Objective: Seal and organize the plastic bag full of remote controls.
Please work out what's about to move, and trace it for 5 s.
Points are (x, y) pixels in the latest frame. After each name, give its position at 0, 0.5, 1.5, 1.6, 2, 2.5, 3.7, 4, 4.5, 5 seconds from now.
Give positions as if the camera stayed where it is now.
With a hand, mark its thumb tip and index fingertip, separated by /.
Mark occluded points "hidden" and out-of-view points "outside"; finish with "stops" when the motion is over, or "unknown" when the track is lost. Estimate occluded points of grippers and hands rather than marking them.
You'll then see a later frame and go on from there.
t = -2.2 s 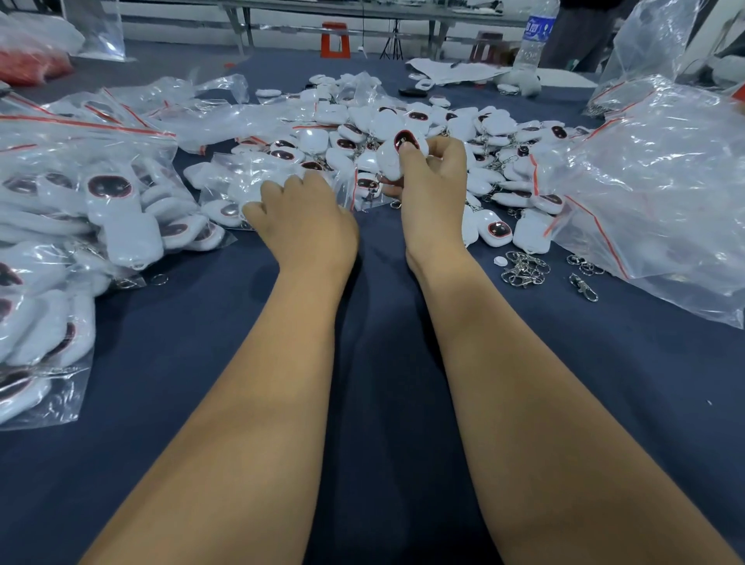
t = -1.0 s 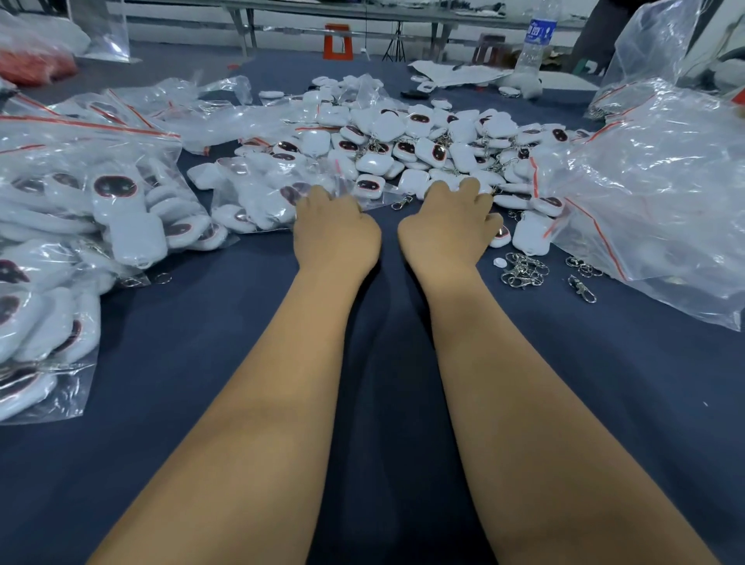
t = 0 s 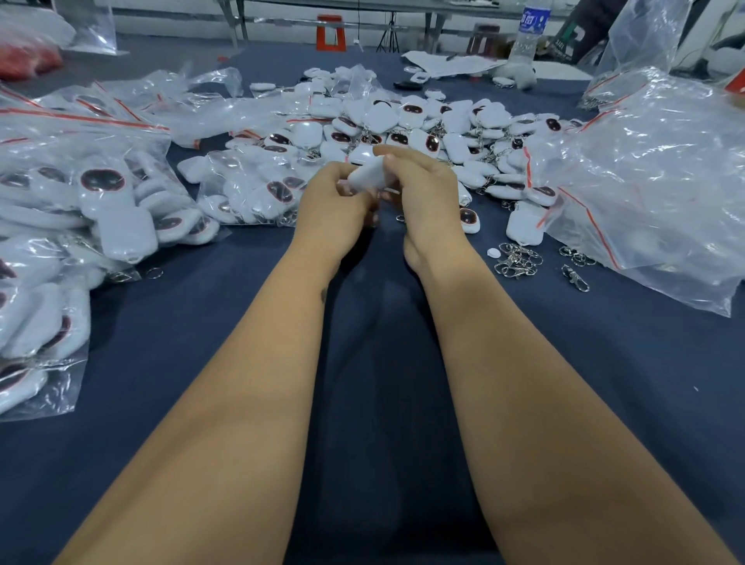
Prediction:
white keychain remote: (370, 175) (342, 174) (362, 166) (364, 158) (358, 173) (358, 178) (358, 184) (358, 181) (388, 169) (377, 166)
left hand: (367, 195)/(368, 177) (340, 179)/(338, 161) (341, 162)/(331, 164) (343, 171)/(332, 160) (343, 161)/(359, 141) (354, 175)/(365, 144) (356, 186)/(374, 165) (356, 178)/(376, 163) (343, 191)/(338, 172) (332, 183)/(333, 163)
right hand: (387, 167)/(371, 156) (347, 181)/(346, 172) (352, 182)/(353, 174) (362, 170)/(367, 169) (359, 188)/(351, 173) (362, 188)/(351, 173) (361, 181)/(349, 176) (362, 177)/(353, 178) (385, 183)/(393, 167) (371, 180)/(382, 165)

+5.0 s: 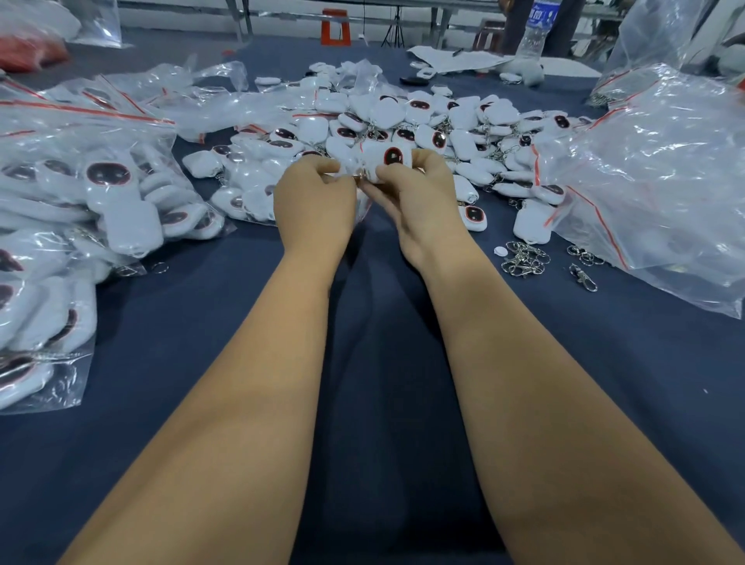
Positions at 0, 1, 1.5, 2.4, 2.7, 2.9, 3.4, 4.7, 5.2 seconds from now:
white keychain remote: hidden hidden hidden (382, 153) (367, 163) (361, 163) (370, 173) stops
left hand: (339, 179)/(339, 159) (351, 172)/(359, 155) (337, 210)/(341, 197) (326, 174)/(360, 146) (354, 164)/(363, 163) (350, 192)/(363, 183) (359, 195)/(368, 156) (367, 184)/(378, 164) (361, 175)/(364, 171)
right hand: (377, 176)/(389, 161) (360, 200)/(337, 198) (407, 209)/(412, 193) (390, 177)/(384, 150) (381, 189)/(367, 162) (389, 193)/(379, 172) (367, 188)/(363, 173) (381, 182)/(367, 173) (378, 188)/(362, 175)

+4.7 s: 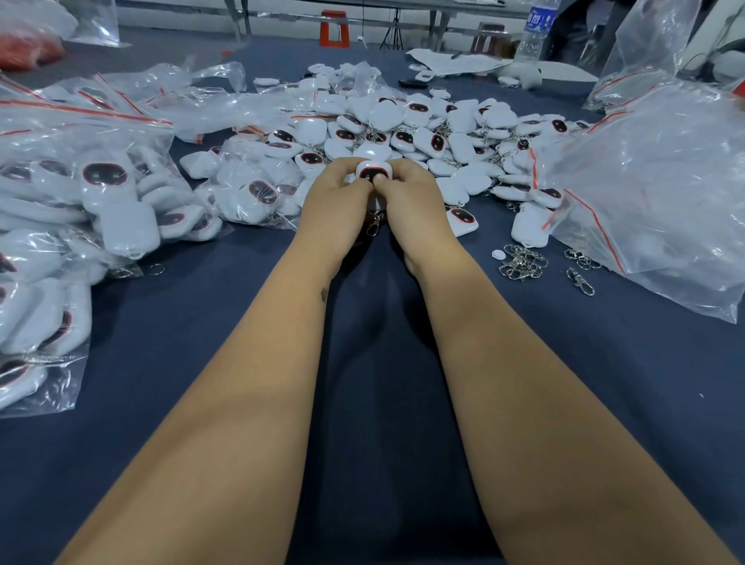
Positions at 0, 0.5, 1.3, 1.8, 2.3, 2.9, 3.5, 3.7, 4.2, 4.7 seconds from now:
white keychain remote: (374, 182) (371, 180) (407, 155) (371, 153) hidden hidden hidden hidden hidden hidden
white keychain remote: hidden hidden hidden hidden (427, 205) (408, 189) (389, 172) (382, 184) (368, 184) (370, 184)
left hand: (365, 187)/(377, 167) (360, 178)/(363, 174) (325, 166)/(319, 146) (319, 180)/(312, 144) (352, 156)/(346, 126) (329, 203)/(330, 201) (371, 181)/(371, 139) (380, 202)/(386, 180) (364, 198)/(370, 185) (363, 198)/(371, 185)
right hand: (380, 184)/(366, 175) (377, 190)/(360, 177) (411, 156)/(409, 162) (371, 163)/(373, 156) (356, 201)/(332, 200) (417, 210)/(424, 200) (401, 182)/(407, 134) (396, 187)/(399, 147) (371, 188)/(365, 163) (372, 188)/(364, 165)

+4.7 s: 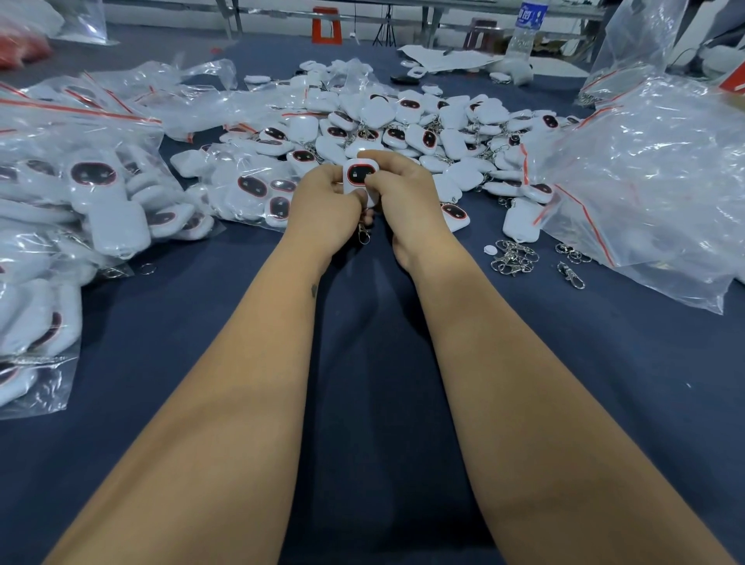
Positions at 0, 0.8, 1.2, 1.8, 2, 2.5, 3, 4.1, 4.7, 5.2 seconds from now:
white keychain remote: (361, 181) (364, 183) (362, 181) (361, 180) (362, 180) (362, 173) (392, 152) hidden hidden hidden
white keychain remote: (446, 188) (446, 188) (446, 188) (446, 188) (446, 188) (446, 188) hidden hidden (407, 159) (369, 166)
left hand: (355, 195)/(362, 182) (358, 192)/(365, 178) (352, 193)/(363, 183) (348, 176)/(356, 176) (350, 175)/(359, 175) (353, 167)/(364, 166) (345, 190)/(329, 171) (349, 191)/(359, 184) (318, 164)/(335, 152) (363, 165)/(376, 153)
right hand: (364, 185)/(356, 162) (376, 192)/(361, 165) (368, 186)/(357, 163) (370, 191)/(355, 162) (371, 190)/(356, 164) (368, 181)/(355, 164) (396, 158)/(399, 151) (412, 188)/(410, 169) (413, 176)/(424, 152) (365, 185)/(355, 176)

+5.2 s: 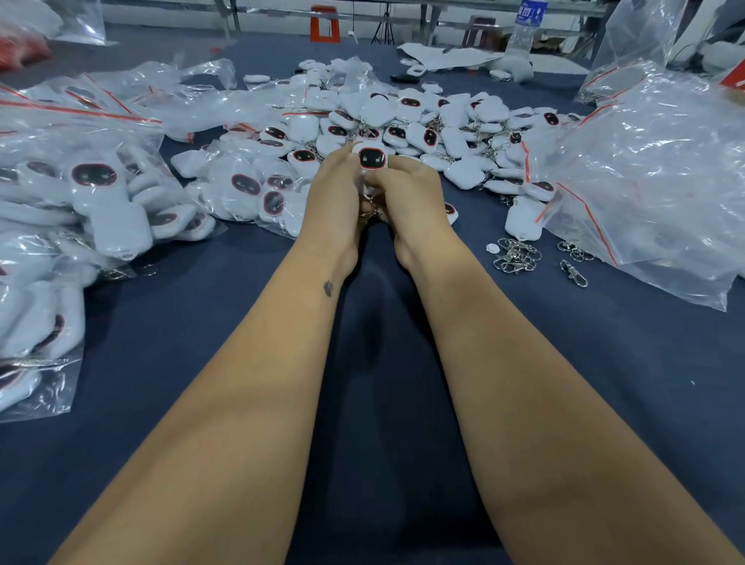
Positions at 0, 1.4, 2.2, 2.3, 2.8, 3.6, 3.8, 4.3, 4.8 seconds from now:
clear zip bag of white remotes: (254, 186) (254, 186) (254, 186) (254, 186) (254, 186) (241, 180) (234, 180) (237, 180) (244, 185)
white keychain remote: (371, 165) (367, 172) (368, 174) (367, 173) (367, 174) (382, 151) (362, 151) hidden hidden
left hand: (365, 164)/(377, 152) (363, 182)/(374, 151) (366, 181)/(378, 157) (367, 176)/(375, 159) (362, 174)/(369, 159) (334, 191)/(322, 167) (306, 174)/(308, 144) (330, 149)/(341, 127) (343, 194)/(353, 176)
right hand: (366, 184)/(357, 175) (369, 168)/(363, 164) (369, 171)/(365, 174) (369, 175)/(369, 175) (368, 174)/(368, 175) (388, 162)/(397, 152) (365, 168)/(378, 151) (336, 187)/(326, 187) (402, 208)/(397, 183)

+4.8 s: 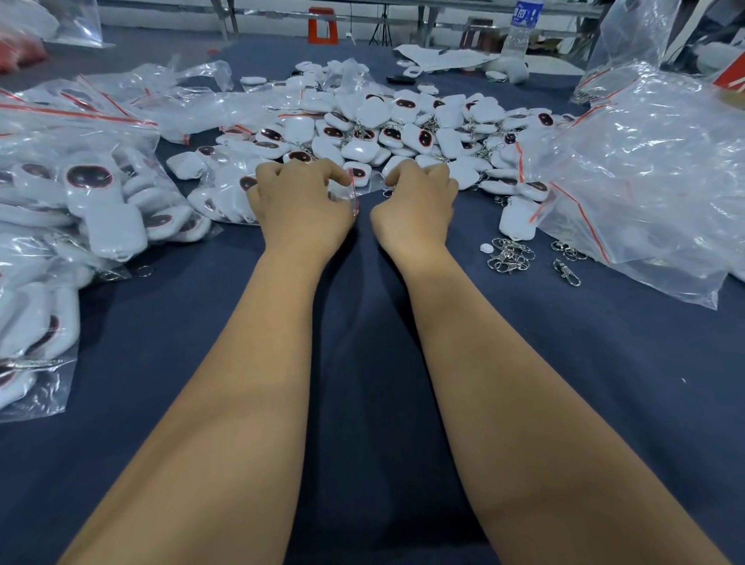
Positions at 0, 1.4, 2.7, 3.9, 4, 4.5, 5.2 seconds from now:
clear zip bag of white remotes: (239, 186) (247, 185) (247, 185) (237, 179) (236, 177) (230, 178) (228, 175)
white keychain remote: hidden (363, 175) (361, 181) (394, 158) (376, 156) (334, 159) hidden
left hand: (338, 194)/(348, 177) (349, 174)/(356, 163) (349, 178)/(354, 183) (324, 189)/(322, 193) (314, 177)/(321, 182) (295, 137)/(302, 133) (287, 121)/(290, 126)
right hand: (396, 208)/(392, 184) (367, 198)/(359, 165) (371, 199)/(348, 170) (394, 157)/(399, 155) (383, 154)/(388, 156) (338, 166)/(362, 171) (319, 182)/(314, 192)

